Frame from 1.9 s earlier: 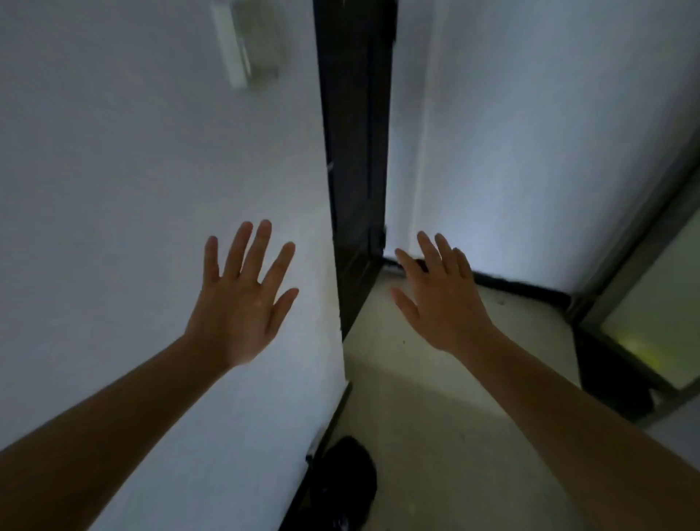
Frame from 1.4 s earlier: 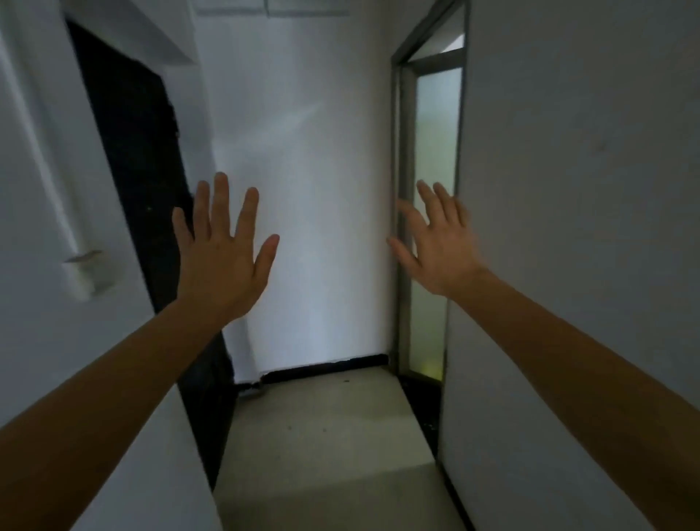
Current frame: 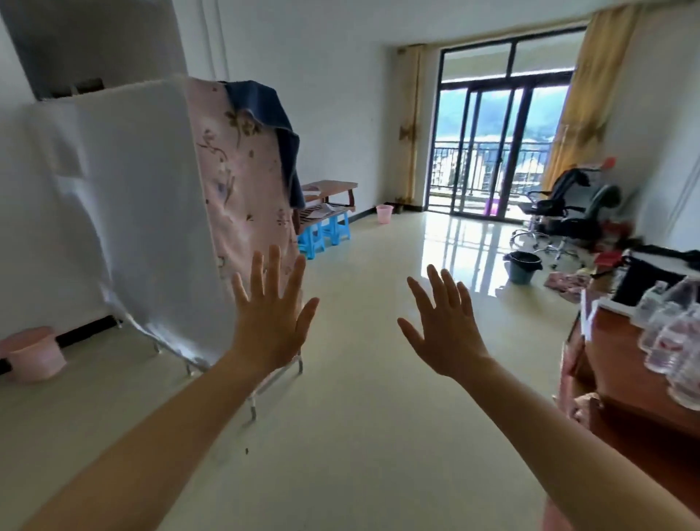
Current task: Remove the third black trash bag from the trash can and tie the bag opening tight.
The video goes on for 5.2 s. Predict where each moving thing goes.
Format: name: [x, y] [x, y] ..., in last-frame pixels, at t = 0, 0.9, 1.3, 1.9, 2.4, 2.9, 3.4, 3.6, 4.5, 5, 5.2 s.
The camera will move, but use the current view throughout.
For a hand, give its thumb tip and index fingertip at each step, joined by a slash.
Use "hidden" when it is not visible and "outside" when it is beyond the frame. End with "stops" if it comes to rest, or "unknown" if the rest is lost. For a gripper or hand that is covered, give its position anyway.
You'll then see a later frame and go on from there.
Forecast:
left hand: [313, 300]/[297, 258] [484, 203]/[482, 185] [483, 187]/[482, 176] [506, 176]/[506, 166] [523, 170]/[523, 161] [524, 174]/[523, 167] [534, 188]/[534, 185] [532, 199]/[530, 197] [512, 251]/[514, 259] [531, 250]/[531, 251] [529, 246]/[530, 245]
right hand: [402, 320]/[414, 278] [532, 220]/[552, 205] [514, 197]/[526, 184] [532, 180]/[542, 173] [545, 176]/[555, 168] [544, 179]/[551, 173] [554, 193]/[562, 189] [554, 206]/[562, 204] [535, 263]/[534, 267] [540, 261]/[543, 264] [543, 258]/[546, 264]

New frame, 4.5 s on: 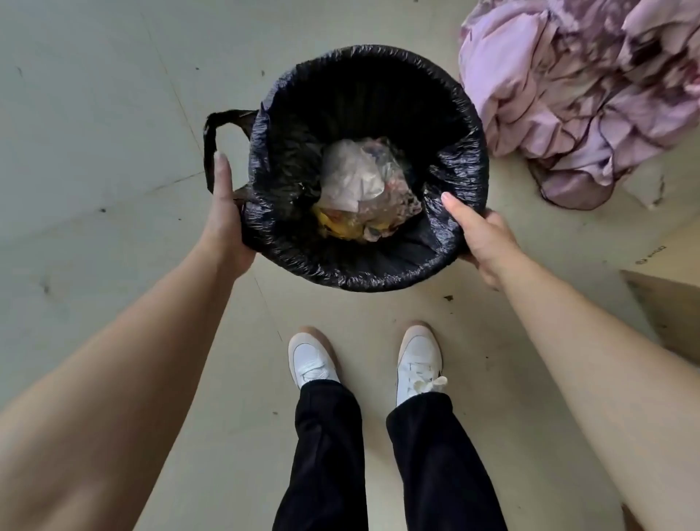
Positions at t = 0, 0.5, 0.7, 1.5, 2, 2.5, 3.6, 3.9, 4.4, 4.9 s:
black trash bag with loop handles: [366, 170] [390, 139] [397, 149] hidden hidden outside [120, 302] [101, 312] [119, 290] [127, 311]
left hand: [228, 155]/[283, 182] [389, 154]/[388, 165] [354, 128]/[362, 115] unknown
right hand: [438, 197]/[436, 213] [459, 163]/[476, 155] [485, 155]/[505, 180] unknown

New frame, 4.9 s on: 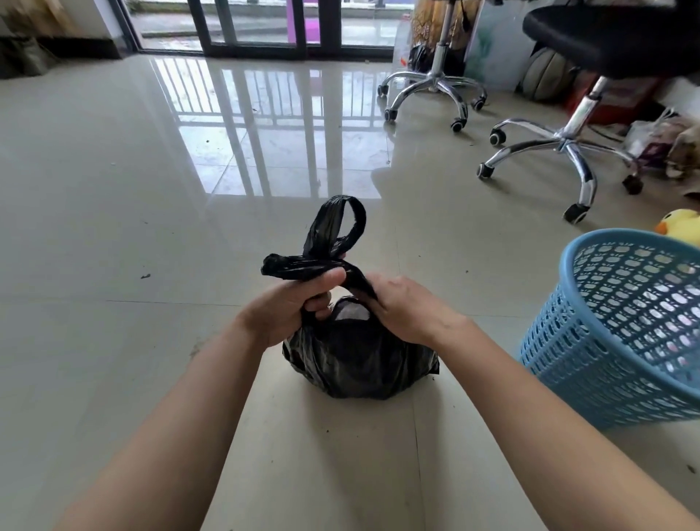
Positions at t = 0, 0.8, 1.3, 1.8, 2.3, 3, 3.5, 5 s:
black trash bag with loop handles: [361, 350] [363, 348] [359, 339] [355, 343] [355, 344] [362, 340] [373, 342] [363, 352]
left hand: [348, 273]/[347, 277] [340, 254]/[364, 280] [321, 242]/[339, 248] [342, 263]/[350, 254] [327, 254]/[319, 241] [274, 277]/[302, 285] [350, 309]/[345, 309] [337, 329]/[326, 345]
right hand: [354, 287]/[363, 295] [407, 215]/[394, 209] [376, 252]/[375, 249] [362, 288]/[349, 270] [365, 291]/[362, 305] [442, 284]/[431, 287] [408, 296]/[401, 314] [380, 319]/[391, 312]

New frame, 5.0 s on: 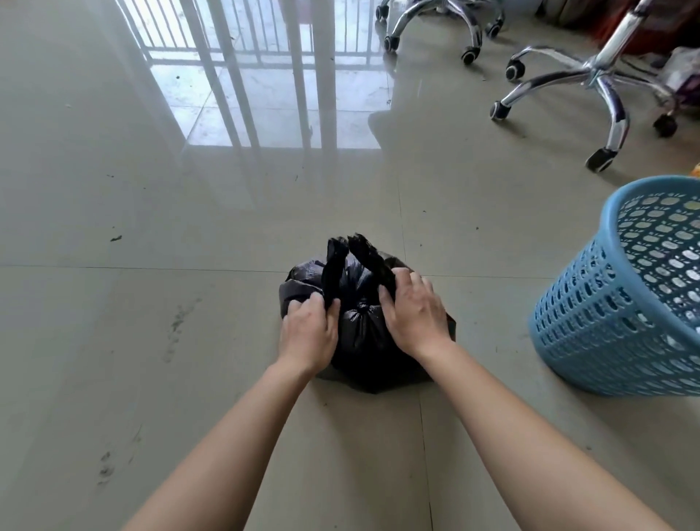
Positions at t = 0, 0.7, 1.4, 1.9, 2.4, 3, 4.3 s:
black trash bag with loop handles: [363, 323] [366, 327] [371, 317] [363, 321] [361, 327] [348, 328] [362, 337]
left hand: [333, 298]/[321, 316] [326, 301]/[320, 323] [319, 252]/[323, 239] [336, 262]/[316, 253] [313, 240]/[322, 248] [339, 272]/[339, 265] [326, 271]/[329, 277]
right hand: [383, 286]/[394, 278] [409, 297]/[418, 299] [396, 254]/[383, 223] [382, 273]/[374, 276] [370, 265]/[359, 270] [351, 270]/[348, 269] [385, 222]/[386, 242]

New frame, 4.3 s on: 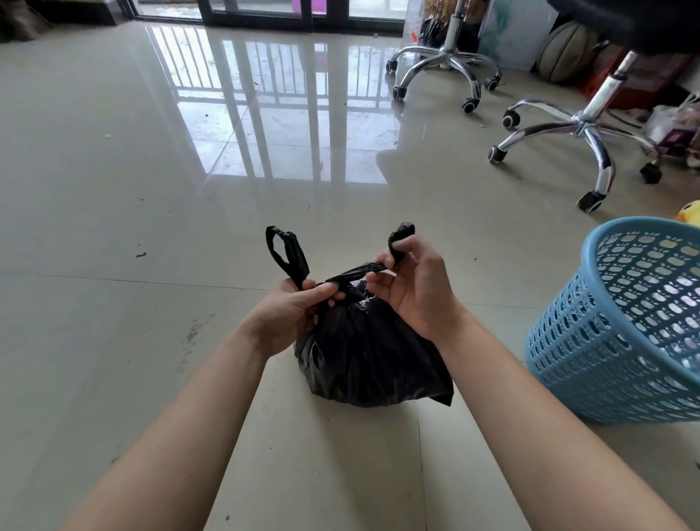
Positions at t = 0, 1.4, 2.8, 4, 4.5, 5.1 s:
black trash bag with loop handles: [366, 348] [355, 344] [342, 356] [357, 351] [348, 335] hidden
left hand: [336, 288]/[338, 294] [338, 292]/[329, 292] [319, 294]/[307, 280] [323, 302]/[325, 318] [312, 322]/[318, 332] unknown
right hand: [390, 246]/[391, 263] [354, 295]/[352, 295] [352, 307]/[353, 302] [411, 325]/[411, 318] [387, 319]/[395, 295] unknown

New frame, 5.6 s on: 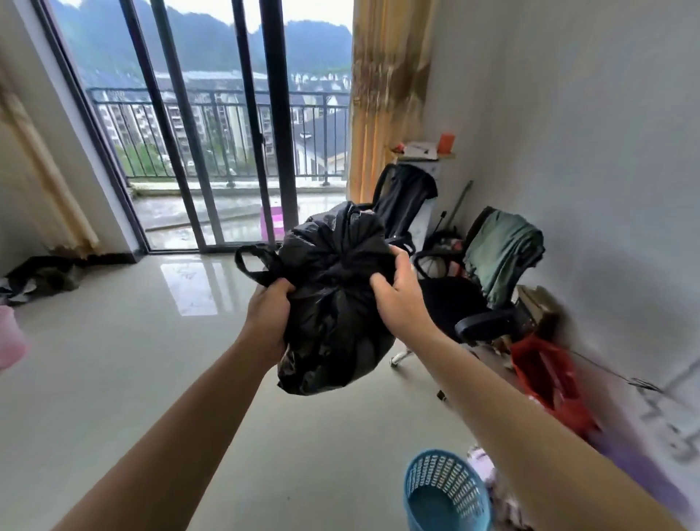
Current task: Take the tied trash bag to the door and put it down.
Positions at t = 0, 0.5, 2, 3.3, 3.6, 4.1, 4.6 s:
black trash bag with loop handles: [334, 296] outside hidden hidden hidden hidden hidden
left hand: [295, 291]/[304, 282] [675, 409]/outside unknown
right hand: [373, 276]/[376, 248] outside unknown

